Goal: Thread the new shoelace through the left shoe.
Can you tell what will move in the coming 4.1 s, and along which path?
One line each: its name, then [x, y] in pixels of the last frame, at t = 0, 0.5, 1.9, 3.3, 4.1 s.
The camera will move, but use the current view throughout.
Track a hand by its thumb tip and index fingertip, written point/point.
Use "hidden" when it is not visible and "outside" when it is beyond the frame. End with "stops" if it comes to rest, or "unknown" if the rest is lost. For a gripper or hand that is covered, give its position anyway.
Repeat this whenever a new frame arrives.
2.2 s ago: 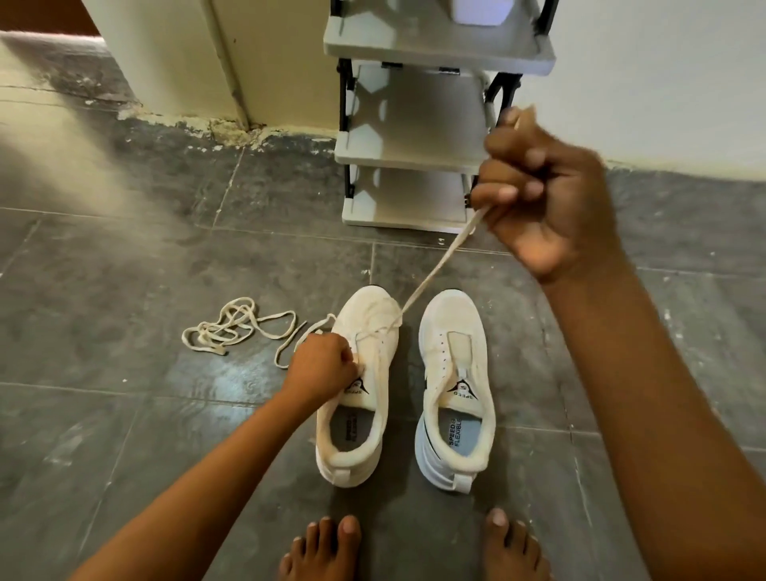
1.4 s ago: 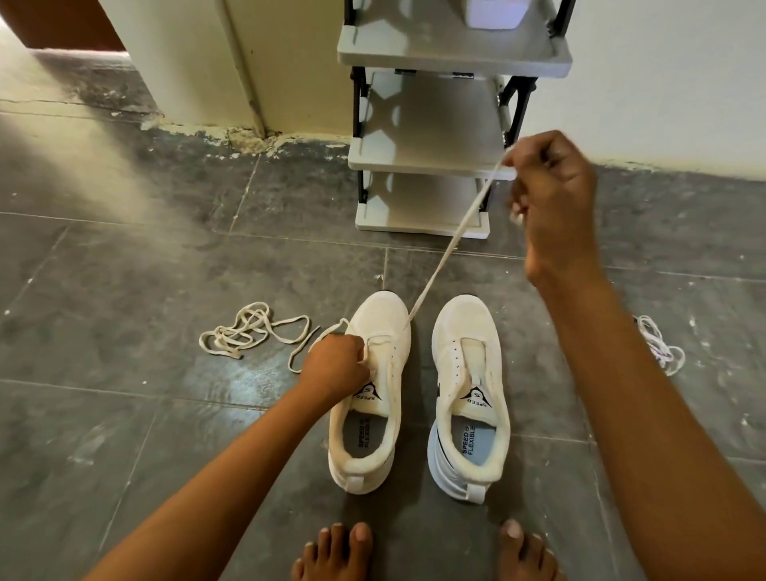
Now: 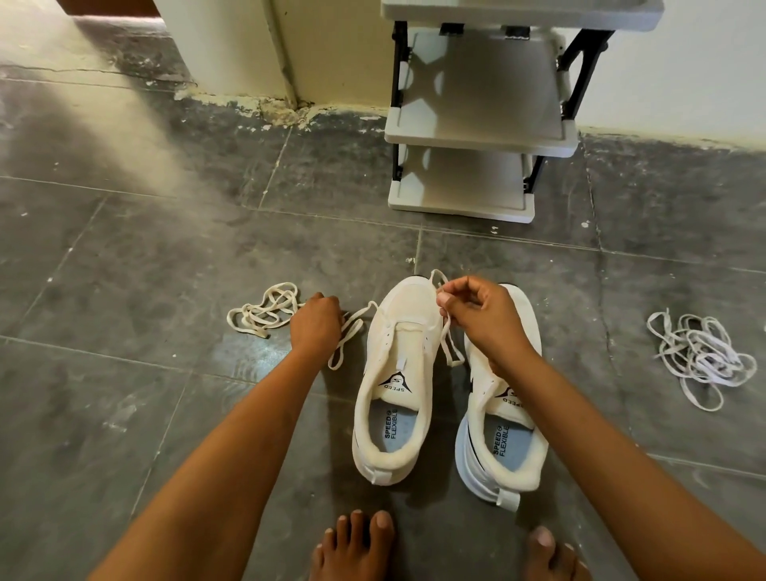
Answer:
white shoelace: [371, 311] [392, 267] hidden [442, 349] [392, 288]
left hand: [333, 310]/[333, 311] [361, 119]/[373, 119] unknown
right hand: [439, 293]/[438, 290] [471, 115]/[467, 115] unknown

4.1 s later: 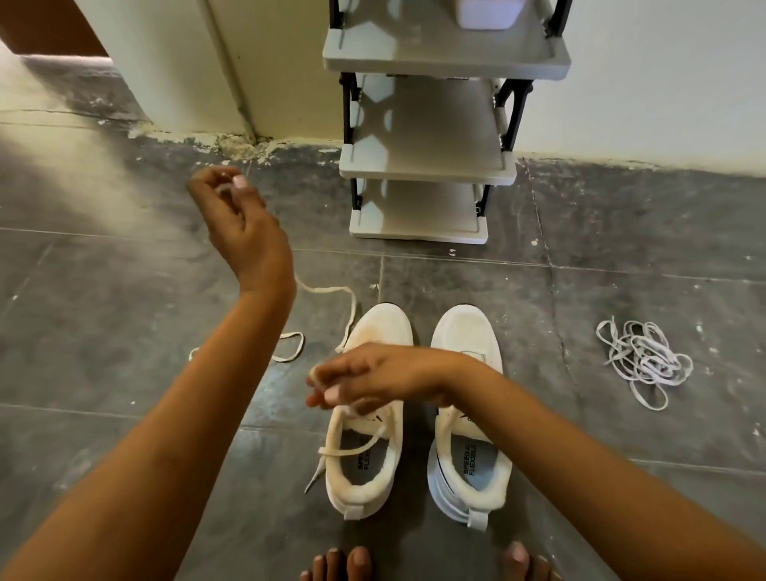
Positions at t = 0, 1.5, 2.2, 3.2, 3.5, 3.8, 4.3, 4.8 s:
white shoelace: [351, 321] [364, 345] [419, 357] [423, 348] [360, 365] [341, 367] [412, 315] [371, 343]
left hand: [234, 182]/[237, 179] [386, 364]/[381, 347] [375, 395]/[350, 358] [364, 381]/[353, 372] [344, 383]/[346, 364] [359, 318]/[365, 338] [324, 331]/[337, 343] [362, 335]/[358, 332]
right hand: [334, 394]/[314, 386] [400, 363]/[400, 362] [467, 230]/[466, 233] [464, 255]/[461, 278] [395, 353]/[397, 316] [370, 354]/[356, 316] [479, 273]/[489, 290] [372, 343]/[369, 347]

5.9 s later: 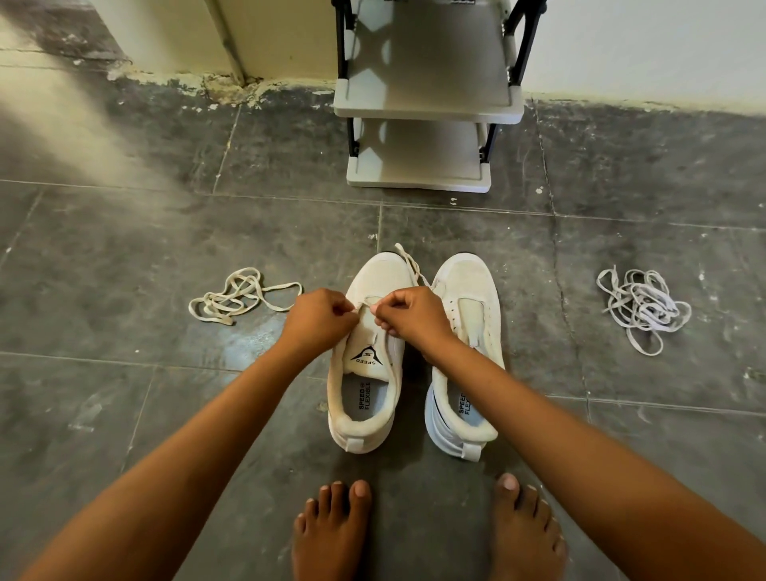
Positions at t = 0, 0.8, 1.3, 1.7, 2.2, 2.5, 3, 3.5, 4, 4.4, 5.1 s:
white sneaker with black swoosh: [369, 352] [366, 353] [366, 353] [367, 354] [367, 350] [366, 349] [366, 349] [357, 333] [360, 332] stops
white shoelace: [389, 287] [406, 273] [407, 274] [409, 273] [367, 305] [359, 301] [358, 307] [337, 279] [364, 287] [349, 285] [373, 290]
left hand: [351, 313]/[352, 312] [334, 317]/[356, 315] [347, 315]/[357, 302] [365, 304]/[360, 308] [335, 324]/[325, 300] [344, 256]/[347, 268] [354, 310]/[338, 306] [338, 255]/[338, 271] [359, 311]/[335, 296] [307, 254]/[331, 261] [348, 294]/[367, 291]
right hand: [377, 308]/[375, 314] [364, 312]/[363, 318] [364, 309]/[361, 318] [361, 318]/[367, 299] [357, 349]/[395, 275] [355, 348]/[396, 277] [354, 350]/[395, 278] [362, 326]/[384, 306] [379, 324]/[394, 314] [366, 318]/[384, 283] [385, 311]/[385, 298]

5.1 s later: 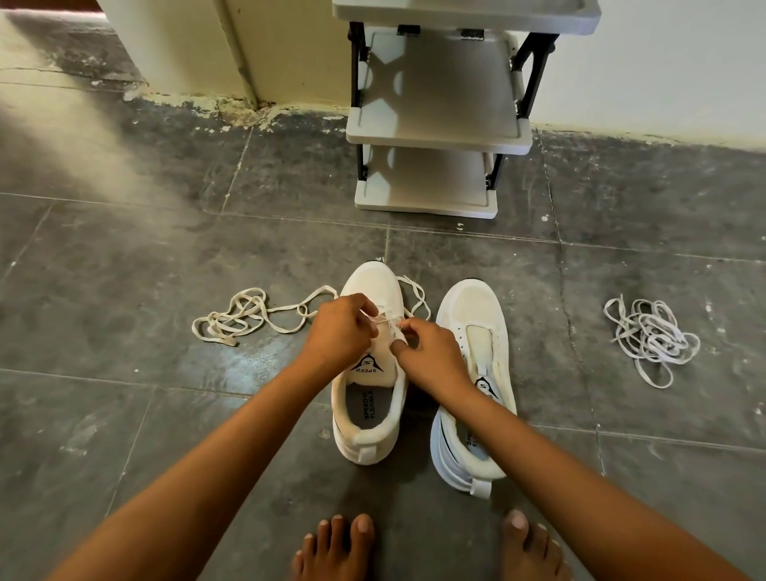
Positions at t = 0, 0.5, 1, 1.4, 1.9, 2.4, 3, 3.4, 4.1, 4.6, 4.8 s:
white shoelace: [381, 315] [390, 316] [388, 318] [398, 304] [383, 319] [422, 283] [418, 324] [412, 325] [405, 327] [368, 320] [366, 320]
left hand: [356, 318]/[374, 315] [377, 318]/[380, 328] [382, 323]/[373, 308] [358, 351]/[348, 329] [364, 341]/[352, 328] [361, 339]/[353, 333] [357, 335]/[354, 335] [368, 329]/[352, 332] [350, 332]/[349, 332] [332, 340]/[352, 338] [332, 337]/[351, 339]
right hand: [392, 337]/[393, 323] [399, 336]/[393, 321] [392, 320]/[390, 324] [425, 246]/[418, 249] [393, 320]/[408, 336] [461, 173]/[443, 184] [452, 195]/[459, 218] [432, 299]/[430, 291] [406, 270]/[401, 270] [365, 332]/[373, 339] [367, 333]/[373, 341]

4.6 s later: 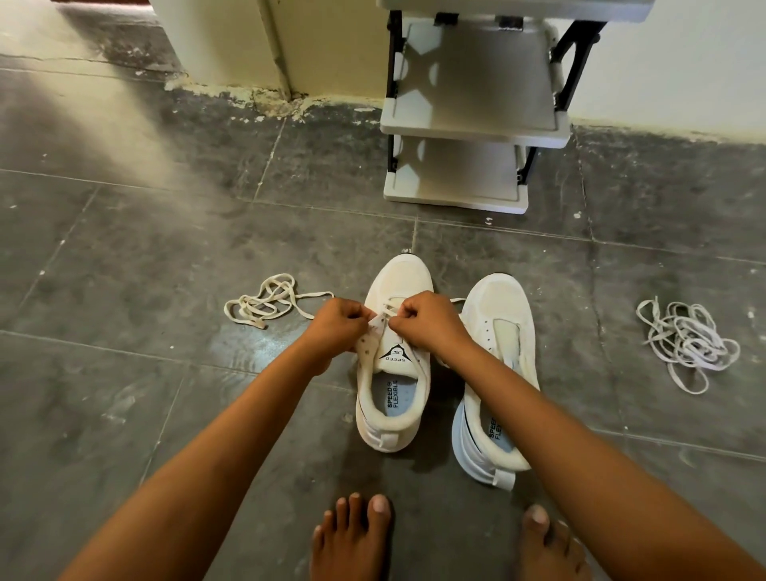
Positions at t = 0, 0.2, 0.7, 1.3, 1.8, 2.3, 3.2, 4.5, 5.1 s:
white shoelace: [395, 309] [393, 309] [392, 309] [391, 311] [391, 311] [382, 304] [381, 294] [381, 304] [412, 313]
left hand: [359, 327]/[378, 326] [360, 324]/[378, 326] [363, 319]/[379, 321] [363, 319]/[381, 323] [386, 315]/[380, 316] [312, 184]/[320, 199] [336, 221]/[337, 233] [349, 295]/[365, 282] [403, 319]/[411, 315]
right hand: [391, 320]/[399, 328] [393, 322]/[399, 330] [398, 321]/[398, 330] [397, 319]/[395, 327] [392, 321]/[389, 334] [388, 341]/[415, 292] [386, 352]/[423, 289] [393, 337]/[418, 304] [426, 333]/[422, 329]

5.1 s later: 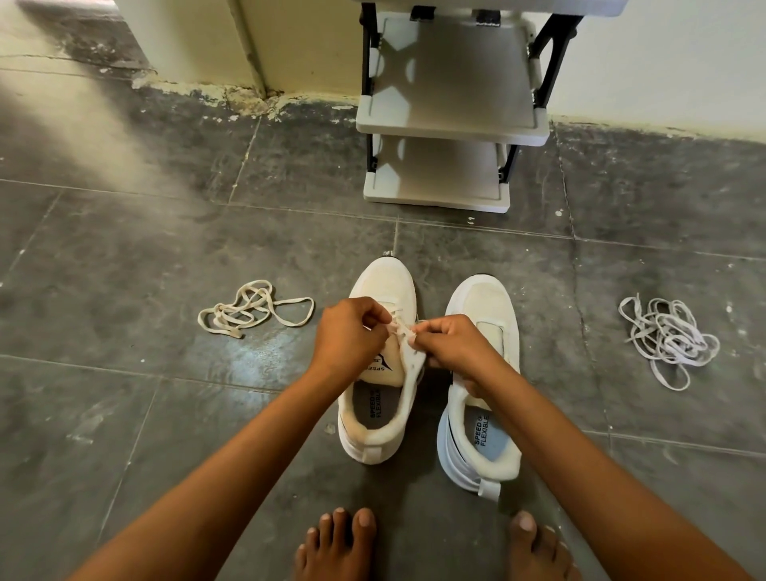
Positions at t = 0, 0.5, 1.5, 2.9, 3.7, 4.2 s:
white shoelace: [393, 319] [404, 331] [400, 319] [395, 329] [403, 330] [406, 318]
left hand: [383, 326]/[391, 322] [394, 329]/[399, 323] [381, 353]/[358, 325] [377, 336]/[356, 342] [361, 413]/[367, 417] [366, 316]/[365, 320]
right hand: [407, 339]/[403, 336] [404, 330]/[397, 331] [389, 284]/[402, 298] [440, 329]/[424, 326] [424, 306]/[431, 304] [429, 262]/[437, 248]

